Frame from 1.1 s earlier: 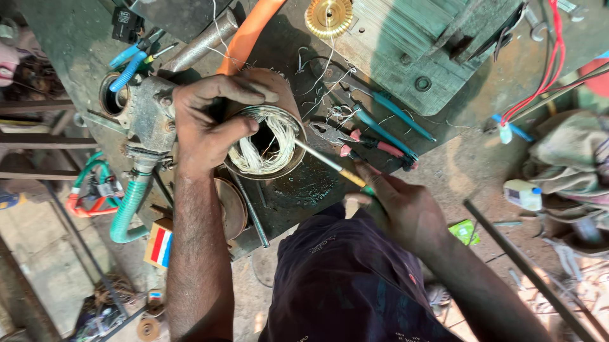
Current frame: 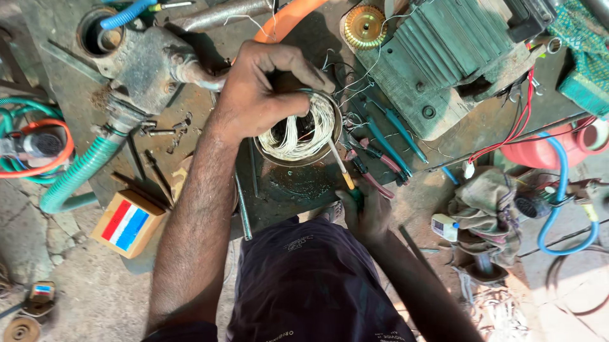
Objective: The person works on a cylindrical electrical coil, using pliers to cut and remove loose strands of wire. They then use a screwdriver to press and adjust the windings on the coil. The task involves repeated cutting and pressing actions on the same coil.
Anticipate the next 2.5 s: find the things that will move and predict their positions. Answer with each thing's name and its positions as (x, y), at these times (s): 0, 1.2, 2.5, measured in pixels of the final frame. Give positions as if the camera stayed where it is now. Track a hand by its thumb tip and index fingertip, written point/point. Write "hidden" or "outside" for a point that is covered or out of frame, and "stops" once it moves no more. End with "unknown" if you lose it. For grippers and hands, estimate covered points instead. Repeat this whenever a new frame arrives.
cylindrical motor stator coil with white windings: (297, 125) (316, 132) (310, 117)
green-handled screwdriver: (347, 179) (397, 171) (388, 131)
left hand: (306, 101)/(314, 90) (337, 110)/(338, 97) (341, 70)/(338, 75)
right hand: (336, 189)/(354, 175) (405, 195)/(420, 174) (415, 153)/(450, 151)

